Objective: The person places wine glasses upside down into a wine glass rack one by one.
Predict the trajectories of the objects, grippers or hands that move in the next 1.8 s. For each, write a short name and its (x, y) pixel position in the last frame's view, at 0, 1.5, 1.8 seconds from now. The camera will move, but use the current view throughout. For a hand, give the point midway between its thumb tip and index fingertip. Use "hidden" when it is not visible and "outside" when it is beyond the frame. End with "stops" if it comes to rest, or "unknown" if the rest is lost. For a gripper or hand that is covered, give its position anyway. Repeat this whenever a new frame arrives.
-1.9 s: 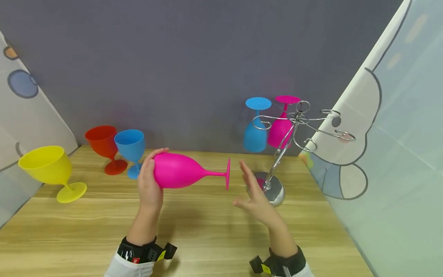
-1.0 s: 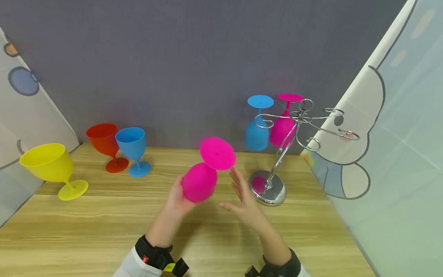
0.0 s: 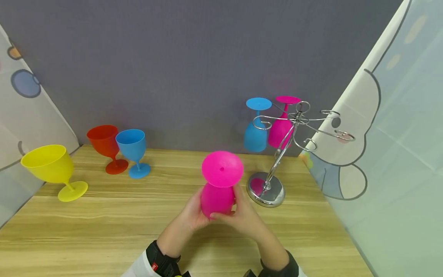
pink plastic wine glass: (219, 191) (220, 183) (234, 168)
left hand: (218, 187) (208, 178) (183, 154)
right hand: (215, 197) (215, 191) (232, 175)

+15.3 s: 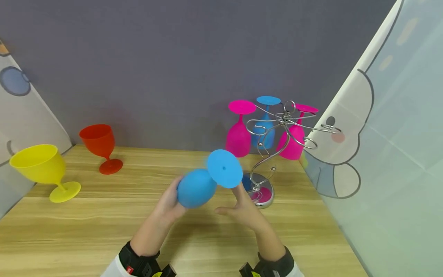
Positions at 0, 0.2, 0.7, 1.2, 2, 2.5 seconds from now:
blue plastic wine glass: (203, 184) (211, 189) (215, 193) (217, 196) (217, 199) (221, 192)
left hand: (185, 176) (196, 183) (208, 190) (212, 193) (216, 193) (209, 188)
right hand: (218, 191) (216, 195) (216, 194) (215, 200) (216, 203) (219, 197)

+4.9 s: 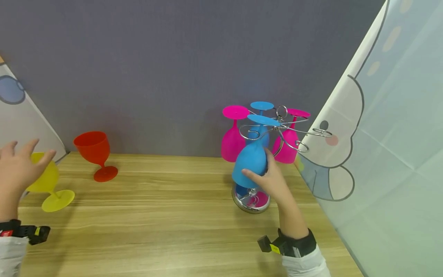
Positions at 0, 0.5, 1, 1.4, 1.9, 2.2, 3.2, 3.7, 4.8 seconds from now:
blue plastic wine glass: (253, 158) (246, 162) (245, 163) (241, 162) (244, 165) (248, 166) (244, 163) stops
left hand: (27, 143) (30, 150) (35, 151) (32, 152) stops
right hand: (255, 158) (248, 163) (248, 163) (242, 163) (244, 167) (248, 168) (247, 167) (247, 168) (269, 171)

